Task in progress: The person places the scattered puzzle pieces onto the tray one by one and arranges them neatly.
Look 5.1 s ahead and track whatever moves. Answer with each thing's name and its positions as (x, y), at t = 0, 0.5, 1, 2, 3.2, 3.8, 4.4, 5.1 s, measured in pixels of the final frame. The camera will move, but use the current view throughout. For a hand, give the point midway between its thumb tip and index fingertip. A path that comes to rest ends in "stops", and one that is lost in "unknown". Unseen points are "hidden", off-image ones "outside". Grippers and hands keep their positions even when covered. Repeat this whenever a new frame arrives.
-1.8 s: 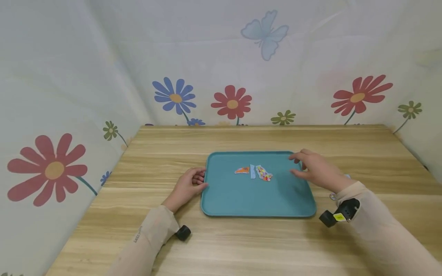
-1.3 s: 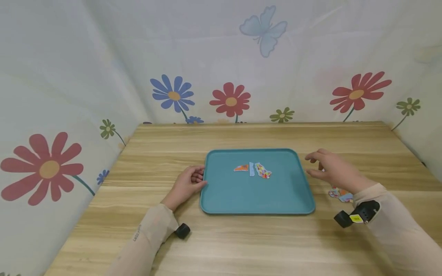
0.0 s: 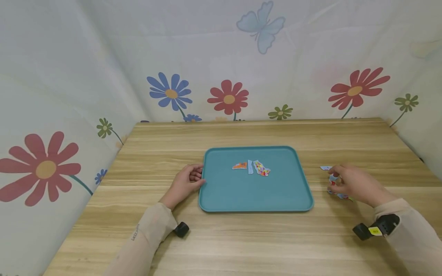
blue and red patterned puzzle piece: (333, 182) (333, 181) (332, 181) (334, 179) (323, 168) (310, 163) (296, 163) (281, 165)
right hand: (320, 181) (322, 185) (324, 185) (325, 182) (314, 168) (302, 164) (289, 164) (275, 164)

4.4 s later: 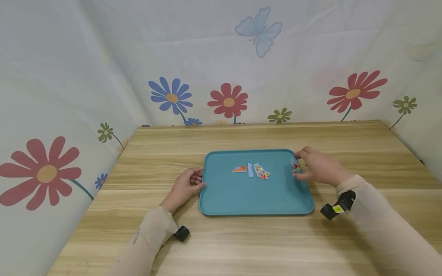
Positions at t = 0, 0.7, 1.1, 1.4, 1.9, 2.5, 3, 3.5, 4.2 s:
blue and red patterned puzzle piece: (295, 166) (281, 168) (276, 168) stops
right hand: (288, 166) (274, 166) (270, 168) (269, 168) (267, 170) (266, 168) (269, 168) (277, 168) (295, 165)

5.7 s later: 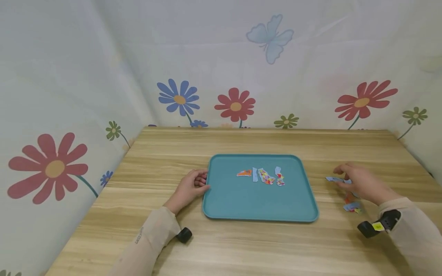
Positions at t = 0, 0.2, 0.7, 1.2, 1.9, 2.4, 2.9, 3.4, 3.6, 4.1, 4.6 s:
small light blue puzzle piece: (334, 179) (334, 179) (334, 179) (334, 180) (334, 178) (335, 175) (327, 170) (312, 171) (303, 172) (282, 179) (265, 186)
right hand: (327, 178) (327, 179) (328, 181) (328, 182) (329, 181) (329, 177) (320, 174) (306, 174) (298, 175) (278, 180) (263, 186)

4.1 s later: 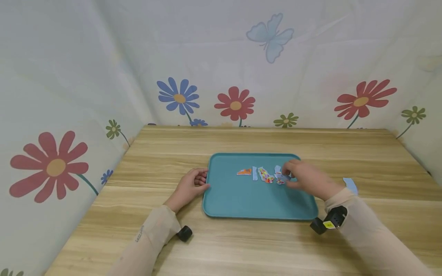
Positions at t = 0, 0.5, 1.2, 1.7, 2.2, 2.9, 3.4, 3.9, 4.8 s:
small light blue puzzle piece: (282, 178) (266, 185) (252, 194) stops
right hand: (279, 179) (263, 184) (250, 193) (250, 194) (256, 188) (272, 178) (285, 176) (302, 175) (322, 183)

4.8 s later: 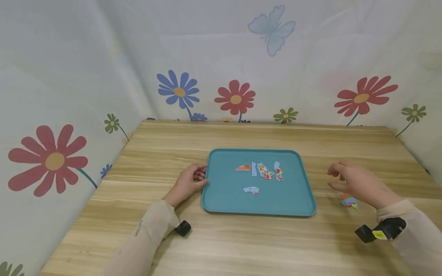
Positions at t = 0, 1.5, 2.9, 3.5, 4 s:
orange puzzle piece: (345, 196) (345, 191) (341, 181) (317, 173) (288, 177)
right hand: (321, 180) (335, 194) (330, 183) (307, 175) (282, 179)

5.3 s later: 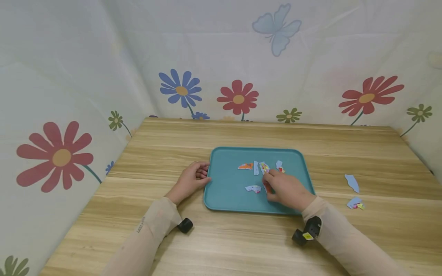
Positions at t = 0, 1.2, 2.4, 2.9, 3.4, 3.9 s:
right hand: (263, 189) (275, 177) (312, 178) (329, 186) (338, 192) (344, 197)

